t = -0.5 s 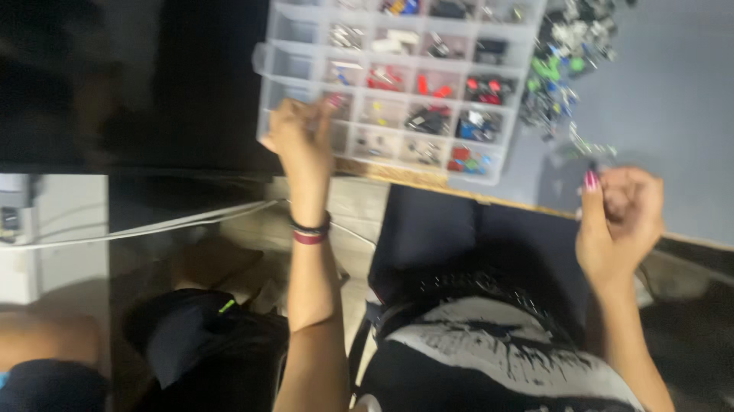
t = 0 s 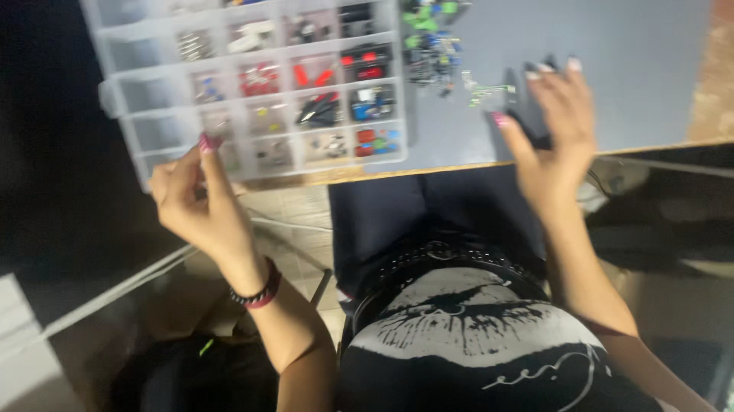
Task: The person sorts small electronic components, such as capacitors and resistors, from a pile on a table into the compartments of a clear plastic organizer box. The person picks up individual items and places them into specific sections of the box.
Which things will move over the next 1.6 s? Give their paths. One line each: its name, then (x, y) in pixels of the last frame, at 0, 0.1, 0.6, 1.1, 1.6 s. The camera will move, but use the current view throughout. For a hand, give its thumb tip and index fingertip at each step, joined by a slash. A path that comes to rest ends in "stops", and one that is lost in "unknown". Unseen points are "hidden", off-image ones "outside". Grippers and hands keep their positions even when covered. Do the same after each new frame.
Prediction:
small LED with wire leads: (216, 136) (231, 125) (282, 127) (273, 128) (237, 164)
left hand: (207, 144)/(208, 140) (222, 137)/(225, 133) (277, 138)/(279, 138) (276, 141)/(278, 143) (339, 154)/(343, 149)
right hand: (501, 113)/(527, 79) (497, 116)/(520, 81) (510, 105)/(517, 103) (511, 106)/(521, 113) (520, 106)/(521, 113)

